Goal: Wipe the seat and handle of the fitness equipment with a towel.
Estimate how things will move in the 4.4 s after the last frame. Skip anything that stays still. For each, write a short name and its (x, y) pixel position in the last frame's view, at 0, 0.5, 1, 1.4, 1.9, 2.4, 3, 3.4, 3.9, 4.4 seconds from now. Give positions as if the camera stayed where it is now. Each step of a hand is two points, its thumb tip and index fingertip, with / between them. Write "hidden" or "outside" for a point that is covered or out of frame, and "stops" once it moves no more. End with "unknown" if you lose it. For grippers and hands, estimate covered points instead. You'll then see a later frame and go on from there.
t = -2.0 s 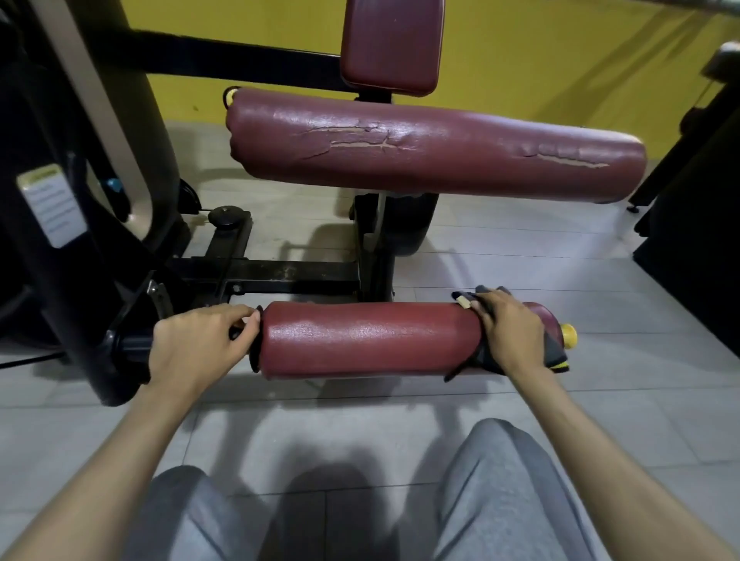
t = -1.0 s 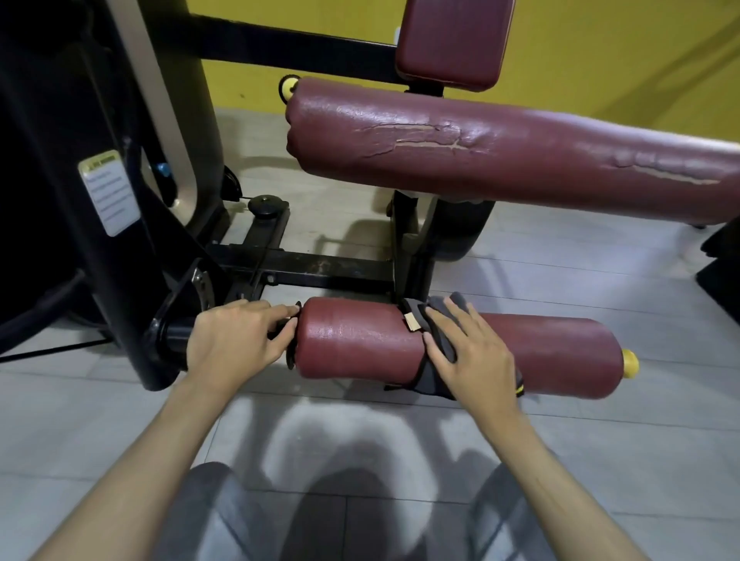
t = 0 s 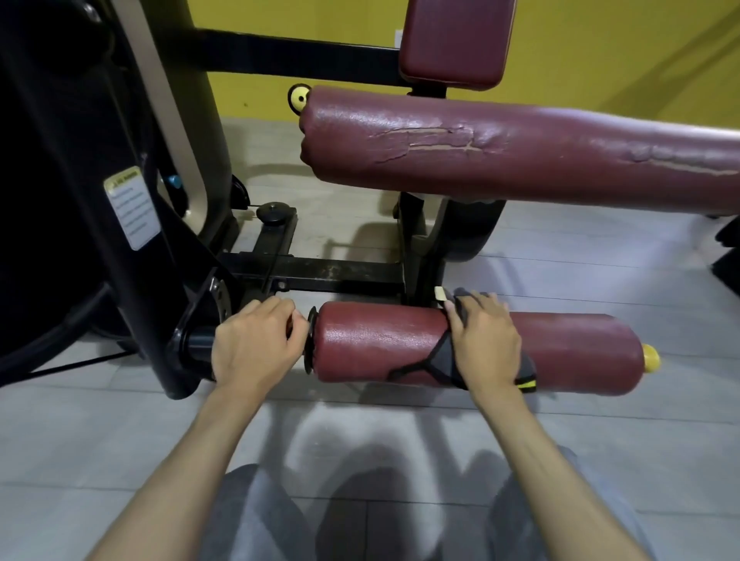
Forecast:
dark gray towel with yellow lining: (472, 349) (398, 342) (572, 350) (539, 348) (532, 346) (448, 330) (452, 343) (356, 338) (611, 340) (472, 334)
left hand: (289, 311)/(282, 331) (291, 316)/(273, 334) (309, 321)/(283, 346) (308, 320)/(282, 345) (309, 316)/(285, 339) (291, 307)/(277, 334) (284, 300)/(276, 331) (278, 300)/(270, 331) (277, 302)/(271, 334) (288, 303)/(276, 336)
right hand: (455, 306)/(466, 306) (367, 307)/(381, 299) (549, 294)/(557, 308) (514, 306)/(525, 304) (492, 292)/(503, 298) (418, 293)/(430, 299) (436, 301)/(445, 305) (332, 302)/(342, 293) (604, 300)/(609, 302) (445, 292)/(460, 300)

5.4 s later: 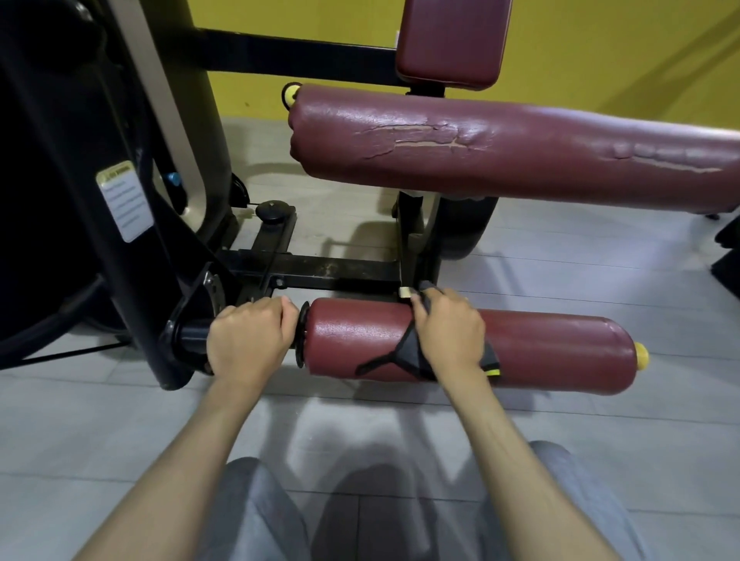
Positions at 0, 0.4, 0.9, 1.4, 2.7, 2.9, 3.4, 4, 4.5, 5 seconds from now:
dark gray towel with yellow lining: (437, 340) (375, 338) (330, 335) (544, 349) (463, 319) (463, 318) (467, 351) (346, 342) (614, 355) (486, 343)
right hand: (414, 299)/(425, 302) (360, 319)/(364, 298) (301, 307)/(312, 298) (532, 320)/(530, 306) (429, 286)/(446, 291) (430, 292)/(446, 296) (455, 323)/(458, 305) (342, 331)/(336, 305) (614, 327)/(606, 318) (468, 305)/(472, 299)

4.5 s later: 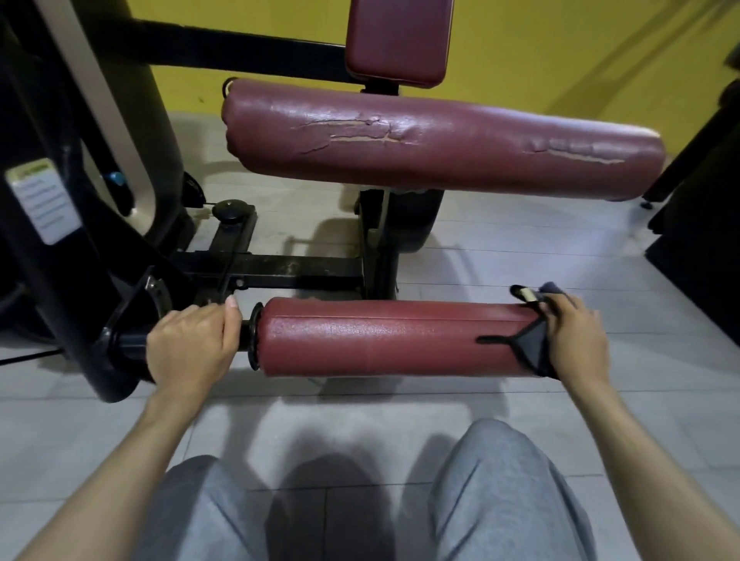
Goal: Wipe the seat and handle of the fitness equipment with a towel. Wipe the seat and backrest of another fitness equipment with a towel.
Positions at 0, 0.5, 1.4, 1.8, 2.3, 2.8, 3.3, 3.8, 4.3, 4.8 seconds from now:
dark gray towel with yellow lining: (550, 333) (435, 330) (325, 379) (530, 37) hidden hidden outside outside outside outside
left hand: (221, 295)/(213, 334) (219, 295)/(217, 326) (232, 323)/(216, 347) outside/(488, 6) unknown
right hand: (549, 308)/(544, 300) (416, 294)/(421, 288) (322, 338)/(308, 333) (519, 18)/outside unknown

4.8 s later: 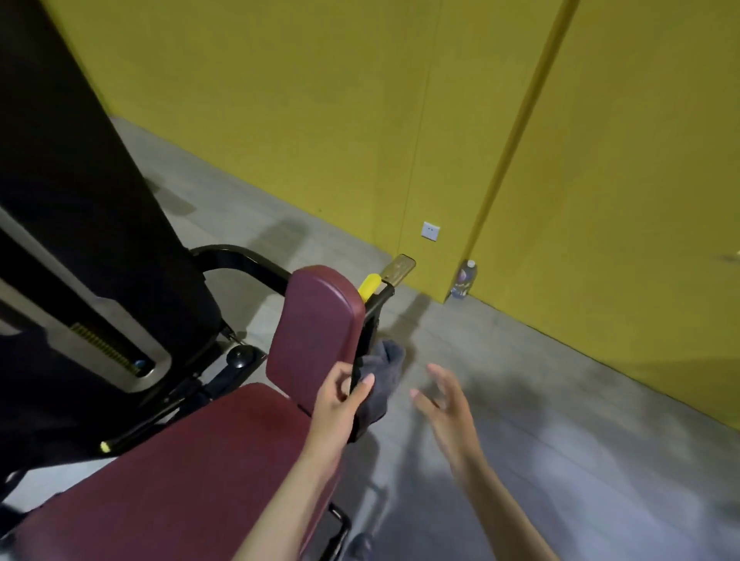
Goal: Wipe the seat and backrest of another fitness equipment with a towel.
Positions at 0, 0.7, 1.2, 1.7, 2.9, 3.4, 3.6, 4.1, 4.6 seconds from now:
dark gray towel with yellow lining: (377, 379) (362, 284) (339, 289) (314, 281) (316, 282) (352, 315) (348, 308) (307, 282) (319, 276)
left hand: (374, 375)/(359, 388) (335, 277)/(332, 273) (311, 289)/(307, 287) (285, 329)/(285, 323) (308, 331)/(301, 300) (310, 331)/(302, 300) (309, 329)/(302, 298) (279, 289)/(281, 267) (324, 259)/(324, 258)
right hand: (407, 391)/(418, 365) (365, 269)/(369, 258) (333, 308)/(335, 270) (295, 272)/(295, 262) (306, 279)/(297, 263) (343, 325)/(360, 299) (345, 322)/(348, 288) (287, 276)/(279, 273) (348, 247)/(351, 232)

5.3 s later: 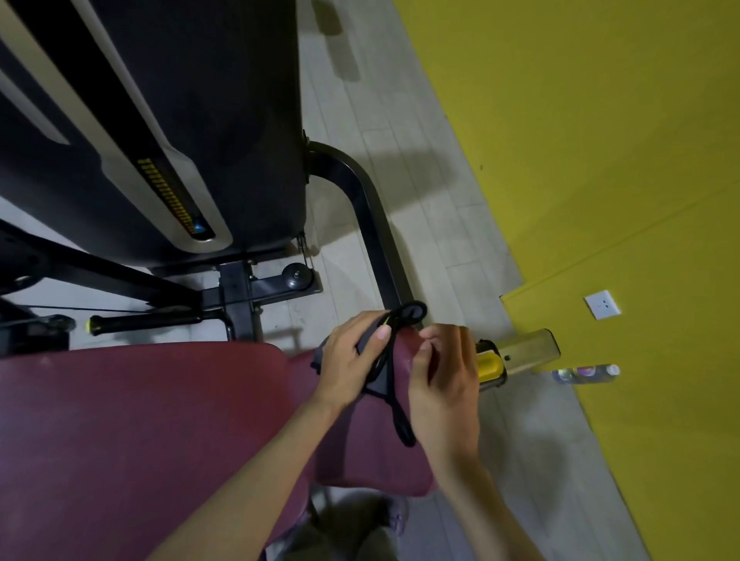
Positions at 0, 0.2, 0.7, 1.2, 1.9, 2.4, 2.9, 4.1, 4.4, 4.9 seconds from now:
dark gray towel with yellow lining: (372, 356) (347, 341) (375, 344) (312, 349) (367, 349) (290, 370) (285, 388) (322, 480) (387, 471) (332, 485)
left hand: (386, 321)/(394, 320) (349, 314)/(336, 345) (389, 312)/(383, 337) (308, 329)/(309, 353) (381, 324)/(387, 330) (288, 350)/(305, 360) (283, 365)/(296, 370) (313, 462)/(317, 454) (367, 447)/(365, 442) (305, 481)/(315, 447)
right hand: (431, 350)/(424, 345) (419, 343)/(418, 337) (413, 340)/(415, 338) (411, 342)/(410, 337) (412, 341)/(416, 345) (410, 341)/(412, 340) (408, 342)/(409, 339) (418, 343)/(416, 343) stops

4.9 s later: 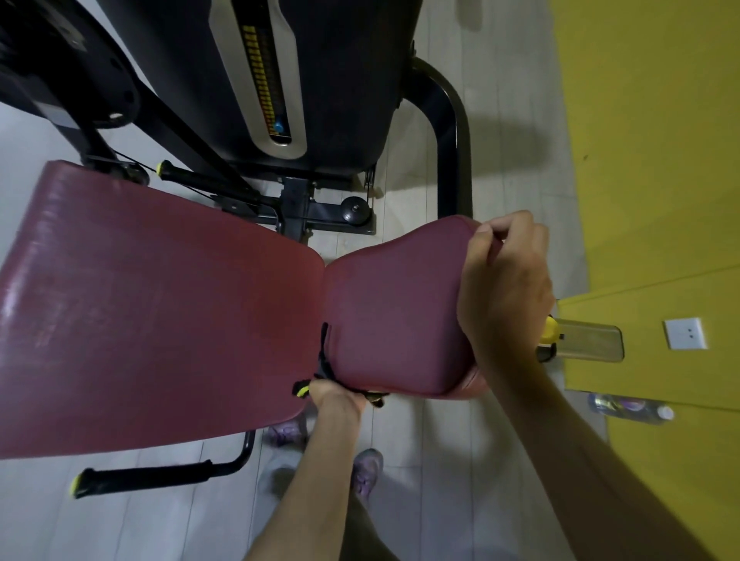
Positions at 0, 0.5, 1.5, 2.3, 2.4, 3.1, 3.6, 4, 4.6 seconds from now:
dark gray towel with yellow lining: (338, 387) (440, 378) (334, 282) (322, 341) (326, 309) (338, 310) (350, 352) (376, 262) (404, 249)
left hand: (313, 373)/(331, 348) (441, 345)/(470, 340) (339, 250)/(332, 256) (338, 327)/(320, 309) (343, 286)/(324, 273) (367, 286)/(348, 264) (385, 362)/(363, 324) (406, 232)/(389, 208) (435, 207)/(428, 186)
right hand: (497, 231)/(493, 234) (492, 230)/(490, 230) (494, 231)/(487, 233) (495, 234)/(486, 234) (495, 234)/(487, 233) (494, 232)/(488, 233) (496, 235)/(488, 236) (493, 228)/(488, 232) (515, 215)/(490, 223)

